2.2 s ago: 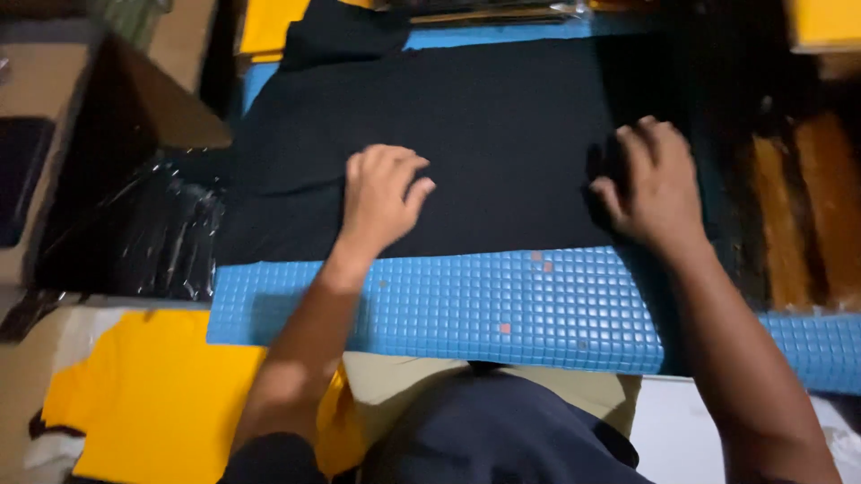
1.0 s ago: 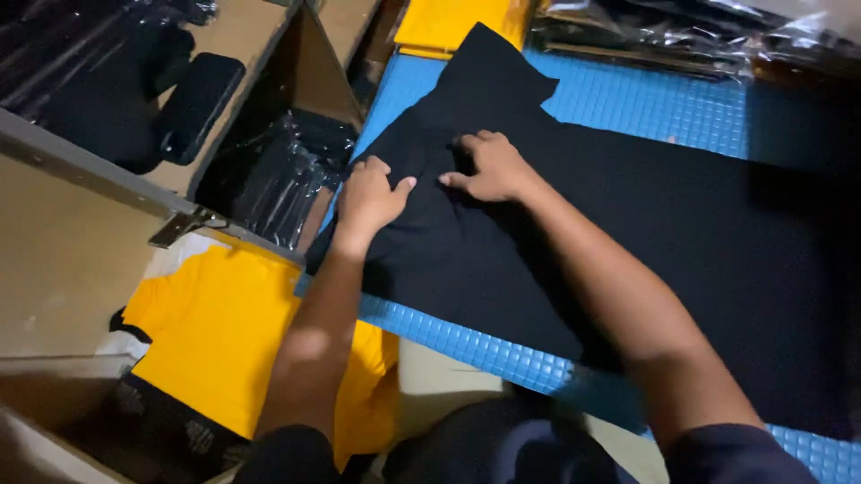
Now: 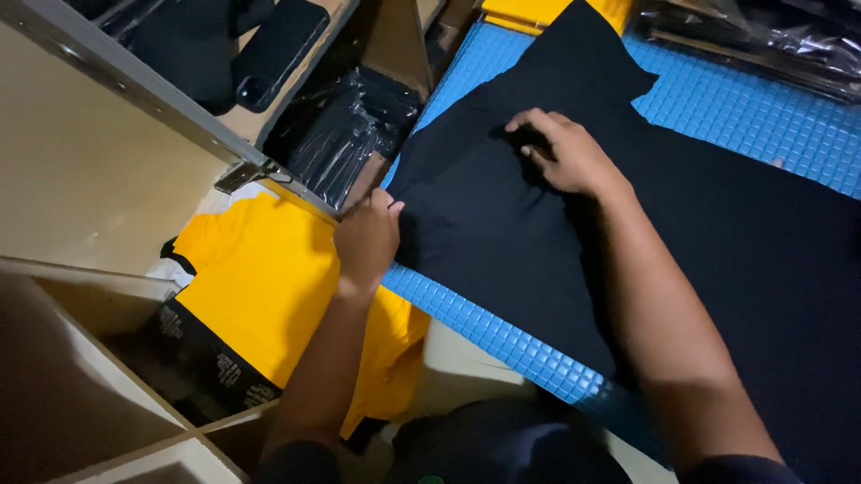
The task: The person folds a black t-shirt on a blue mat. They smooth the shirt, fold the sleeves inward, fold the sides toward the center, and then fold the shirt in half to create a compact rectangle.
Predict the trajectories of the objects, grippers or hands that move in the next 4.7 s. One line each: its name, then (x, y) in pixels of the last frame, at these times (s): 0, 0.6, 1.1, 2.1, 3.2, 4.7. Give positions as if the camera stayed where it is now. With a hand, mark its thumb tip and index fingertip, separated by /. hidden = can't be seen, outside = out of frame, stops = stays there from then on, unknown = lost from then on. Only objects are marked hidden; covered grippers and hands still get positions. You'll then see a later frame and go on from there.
left hand: (402, 204)/(386, 207) (397, 208)/(378, 208) (490, 259)/(451, 213) (374, 229)/(365, 233) (427, 190)/(409, 190) (639, 257)/(625, 247)
right hand: (526, 149)/(509, 122) (523, 163)/(515, 133) (534, 181)/(519, 149) (538, 167)/(523, 137) (620, 258)/(638, 245) outside

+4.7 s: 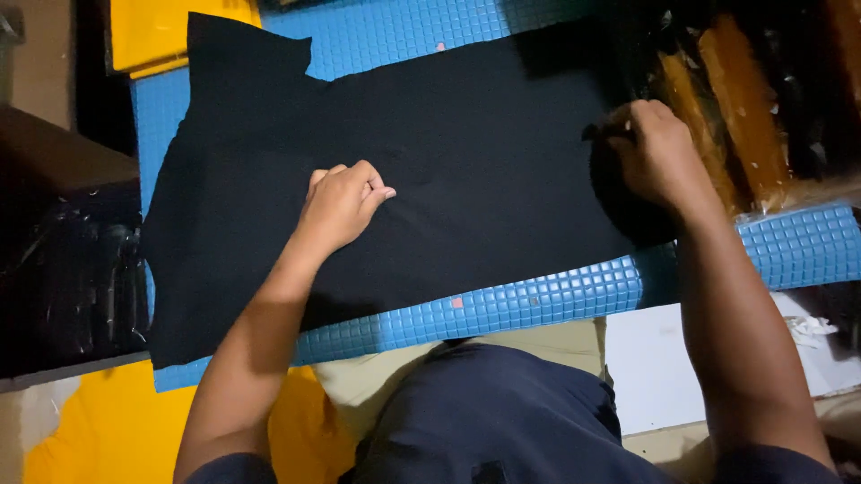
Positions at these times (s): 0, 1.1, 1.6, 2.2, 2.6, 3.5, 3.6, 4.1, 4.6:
black t-shirt: (410, 181) (407, 179) (397, 177) (397, 177) (402, 180) (371, 190) (371, 190) (371, 190) (377, 195)
left hand: (389, 194)/(374, 195) (426, 230)/(408, 186) (453, 274)/(428, 221) (353, 293)/(326, 250) (197, 295)/(175, 287) (322, 321)/(266, 289) (290, 316)/(227, 289) (289, 316)/(233, 300) (241, 322)/(211, 322)
right hand: (612, 143)/(614, 122) (616, 119)/(632, 114) (488, 254)/(482, 196) (576, 217)/(581, 153) (574, 215)/(579, 153) (575, 212)/(574, 150) (574, 213)/(574, 151) (441, 191)/(429, 141) (237, 176)/(246, 143)

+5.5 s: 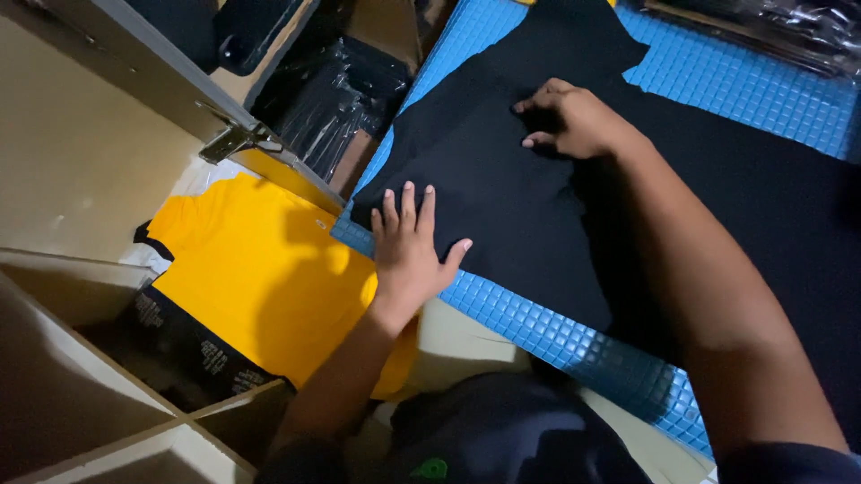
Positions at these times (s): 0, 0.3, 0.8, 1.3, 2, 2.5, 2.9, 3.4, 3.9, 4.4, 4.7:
black t-shirt: (619, 215) (618, 218) (613, 214) (655, 233) stops
left hand: (465, 238)/(432, 188) (451, 234)/(425, 182) (503, 273)/(508, 219) (528, 276)/(527, 210) (570, 296)/(582, 226) (575, 192)/(573, 157) (572, 173)/(570, 123) (578, 178)/(576, 127) (675, 203)/(697, 151) (672, 215)/(672, 167) (628, 298)/(645, 230)
right hand: (530, 142)/(516, 108) (536, 138)/(520, 103) (543, 107)/(536, 70) (645, 283)/(660, 227) (771, 367)/(852, 321) (717, 291)/(762, 236) (714, 164)/(736, 117) (842, 225)/outside (774, 261)/(841, 216) (782, 303)/outside (730, 359)/(808, 305)

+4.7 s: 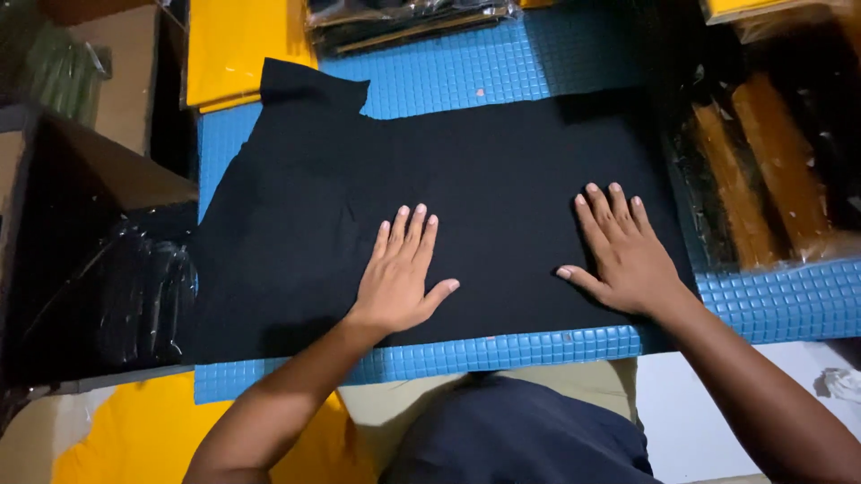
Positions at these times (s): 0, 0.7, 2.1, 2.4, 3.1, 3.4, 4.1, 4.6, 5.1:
black t-shirt: (444, 222) (444, 222) (425, 231) (424, 230) (431, 233) stops
left hand: (457, 280)/(435, 219) (446, 282)/(429, 223) (309, 294)/(237, 288) (309, 295)/(238, 288) (308, 295)/(234, 289) (311, 294)/(233, 291) (272, 313)/(188, 319) (255, 319)/(198, 310) (252, 328)/(242, 324)
right hand: (561, 271)/(577, 196) (598, 250)/(627, 183) (287, 194)/(278, 170) (286, 195)/(273, 185) (333, 199)/(310, 176) (287, 214)/(268, 195) (289, 198)/(278, 161) (288, 196)/(270, 167) (292, 189)/(273, 158)

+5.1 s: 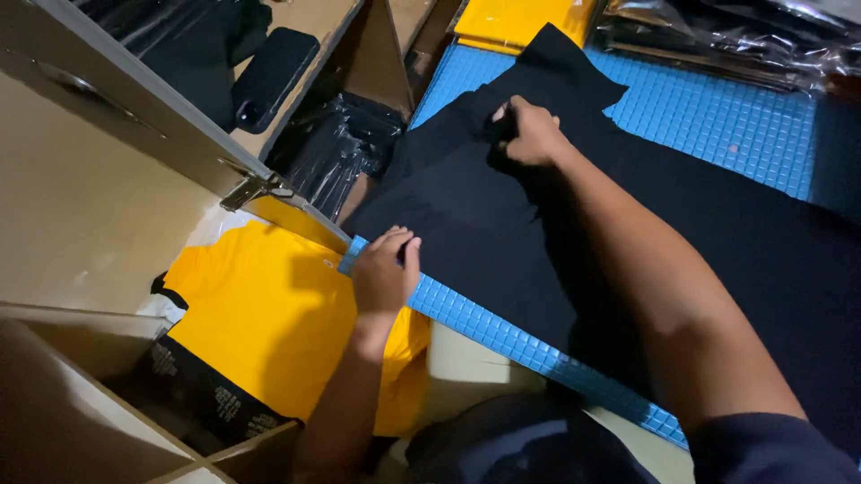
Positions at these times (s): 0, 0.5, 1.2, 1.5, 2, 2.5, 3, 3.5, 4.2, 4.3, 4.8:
left hand: (420, 242)/(411, 234) (372, 223)/(371, 213) (377, 215)/(374, 211) (374, 221)/(370, 216) (464, 256)/(445, 221) (445, 248)/(388, 215) (478, 243)/(456, 205) (490, 244)/(465, 203) (456, 241)/(410, 208) (456, 241)/(415, 206) (494, 261)/(473, 204)
right hand: (500, 148)/(500, 114) (518, 289)/(516, 281) (512, 306)/(520, 304) (513, 308)/(522, 306) (505, 265)/(505, 239) (521, 272)/(548, 197) (555, 213)/(550, 180) (538, 220)/(556, 207) (492, 282)/(516, 212) (516, 285)/(547, 214) (697, 371)/(744, 311)

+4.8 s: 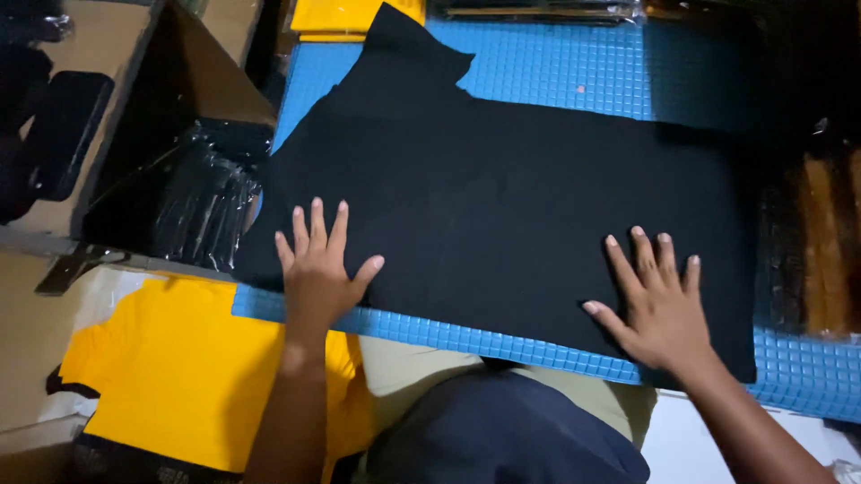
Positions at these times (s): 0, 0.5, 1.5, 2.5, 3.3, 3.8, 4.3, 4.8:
black t-shirt: (498, 215) (495, 225) (495, 228) (495, 228) (509, 225) (514, 227) (517, 257) (502, 268)
left hand: (381, 259)/(345, 207) (384, 257)/(350, 211) (373, 195)/(314, 159) (374, 194)/(312, 156) (354, 134)/(330, 105) (378, 107)/(373, 93) (320, 223)/(317, 199) (425, 281)/(422, 230)
right hand: (589, 306)/(614, 239) (621, 279)/(647, 214) (337, 131)/(321, 106) (572, 153)/(569, 107) (645, 138)/(671, 105) (660, 147)/(671, 123) (742, 236)/(728, 201) (732, 270)/(739, 250)

